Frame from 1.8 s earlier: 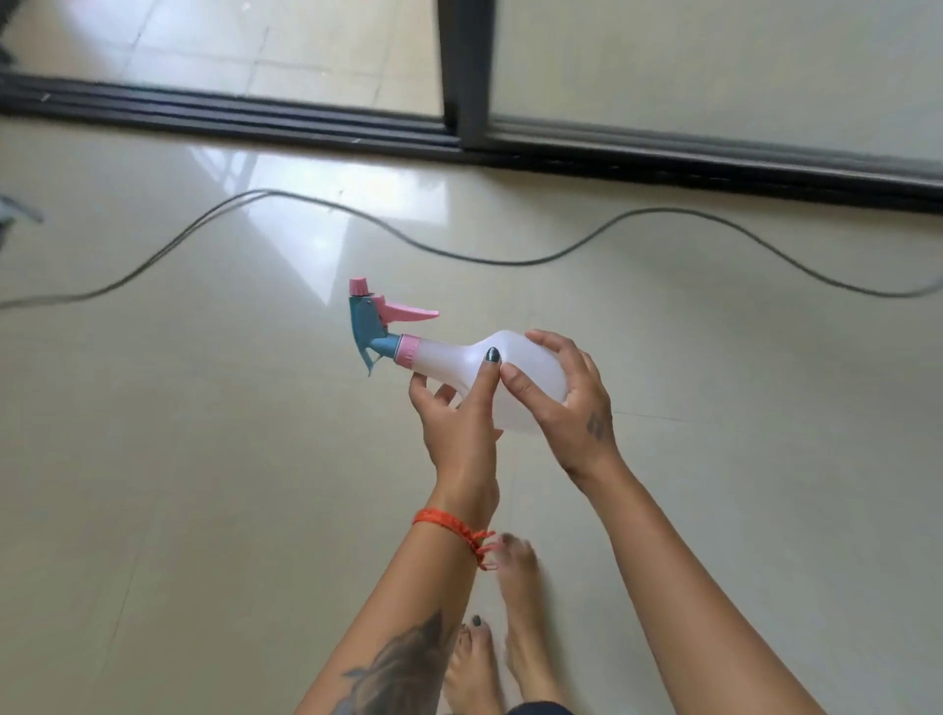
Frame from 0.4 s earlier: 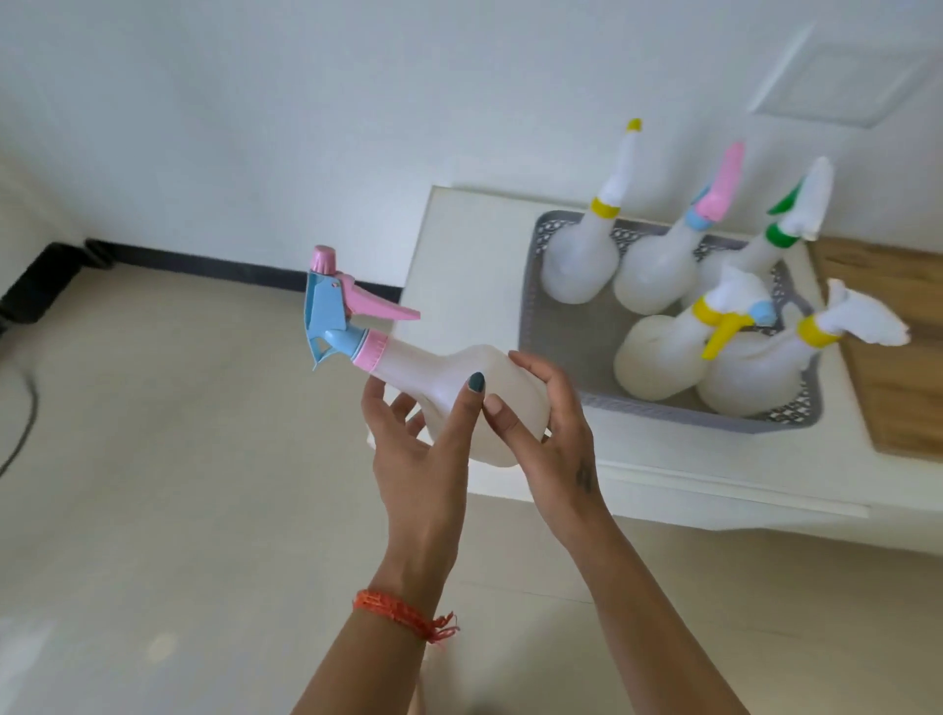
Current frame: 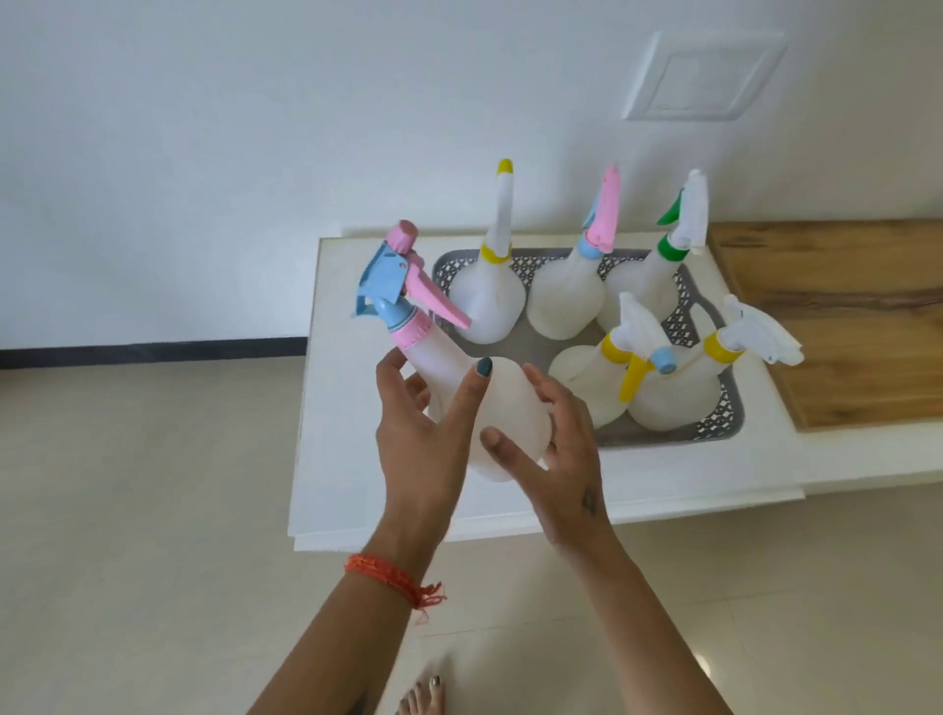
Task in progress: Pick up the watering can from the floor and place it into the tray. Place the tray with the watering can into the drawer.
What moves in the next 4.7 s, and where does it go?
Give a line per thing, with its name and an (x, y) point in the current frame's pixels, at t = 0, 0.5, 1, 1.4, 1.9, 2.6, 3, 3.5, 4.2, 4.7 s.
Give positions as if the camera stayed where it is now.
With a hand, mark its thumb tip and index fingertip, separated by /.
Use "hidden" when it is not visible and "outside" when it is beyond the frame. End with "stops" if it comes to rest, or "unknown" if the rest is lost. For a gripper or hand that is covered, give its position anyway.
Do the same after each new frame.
spray bottle with blue head and pink trigger: (460, 376) (502, 352) (498, 361) stops
white drawer: (545, 523) (545, 523) (545, 523) (545, 523) (545, 523) (558, 534) (557, 536) (562, 544) (560, 556) (570, 617)
left hand: (484, 362)/(426, 341) (524, 360)/(520, 315) (512, 379)/(517, 333) (514, 380)/(516, 333) (438, 413)/(412, 381) (409, 518)/(289, 519) (408, 515)/(286, 518) (417, 525)/(317, 521) (576, 594)/(533, 539) outside/(561, 691)
right hand: (481, 434)/(526, 366) (486, 407)/(536, 352) (482, 403)/(526, 367) (478, 408)/(526, 361) (608, 453)/(626, 434) (719, 489)/(794, 484) (719, 490)/(797, 482) (721, 511)/(775, 487) (602, 573)/(600, 548) (621, 712)/(624, 670)

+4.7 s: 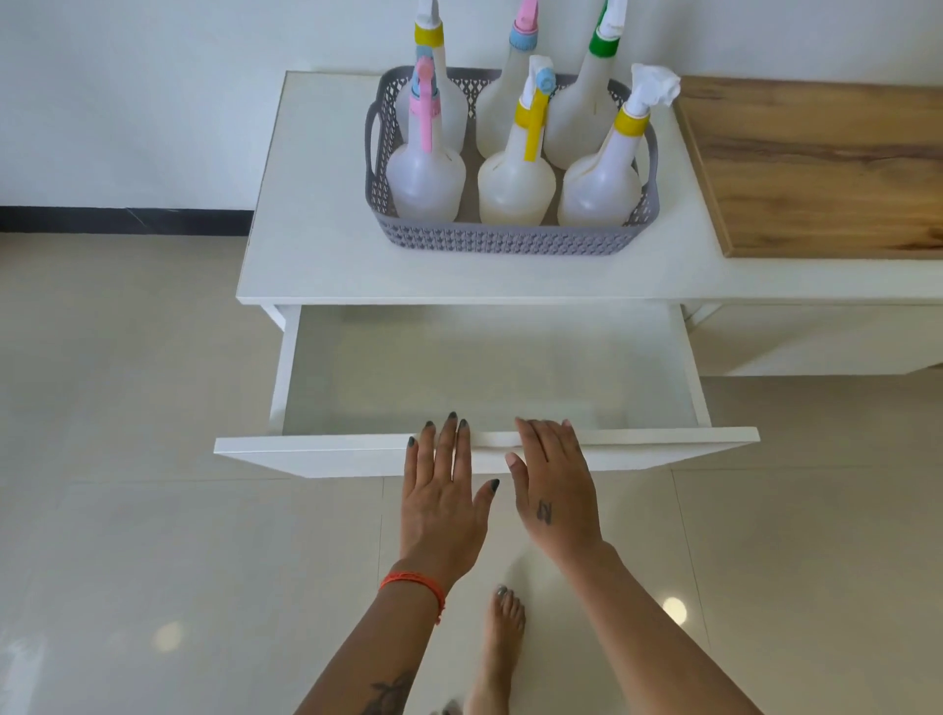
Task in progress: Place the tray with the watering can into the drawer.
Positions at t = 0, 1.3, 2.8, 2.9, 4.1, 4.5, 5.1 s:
spray bottle with blue head and pink trigger: (426, 159) (426, 159) (426, 159) (426, 159) hidden hidden (381, 514)
gray perforated plastic tray: (511, 170) (511, 170) (511, 170) (512, 168) hidden hidden (493, 478)
white drawer: (486, 395) (496, 494) (498, 481) stops
left hand: (492, 472)/(457, 419) (502, 685)/(465, 610) (384, 128)/(357, 97) (387, 128)/(362, 95) unknown
right hand: (516, 456)/(524, 430) (520, 678)/(540, 605) (657, 153)/(678, 108) (646, 158)/(667, 118) unknown

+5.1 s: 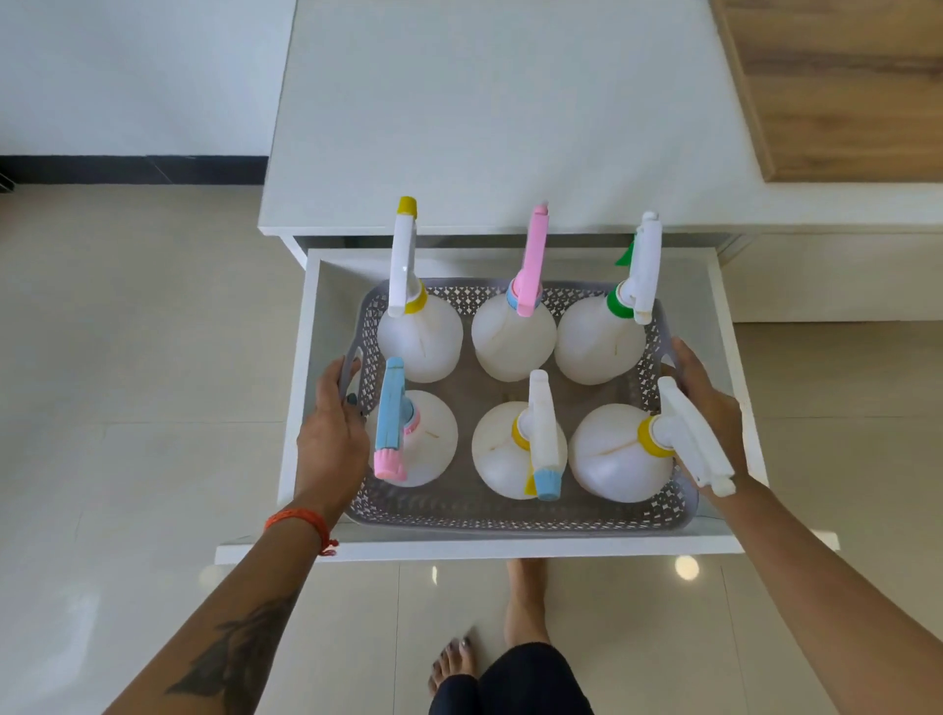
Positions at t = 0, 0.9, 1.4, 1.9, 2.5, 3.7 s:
spray bottle with blue head and pink trigger: (407, 433) (438, 408) stops
gray perforated plastic tray: (516, 405) (507, 387) stops
white drawer: (523, 410) (523, 410) (523, 410) (523, 410) (518, 394) (514, 300)
left hand: (361, 406)/(341, 359) (398, 392)/(390, 371) (396, 396)/(385, 373) (411, 448)/(396, 417) (470, 592)/(428, 533) (468, 320)/(432, 278)
right hand: (671, 383)/(675, 339) (611, 374)/(617, 346) (602, 375)/(617, 344) (652, 424)/(675, 384) (566, 574)/(603, 525) (545, 312)/(577, 274)

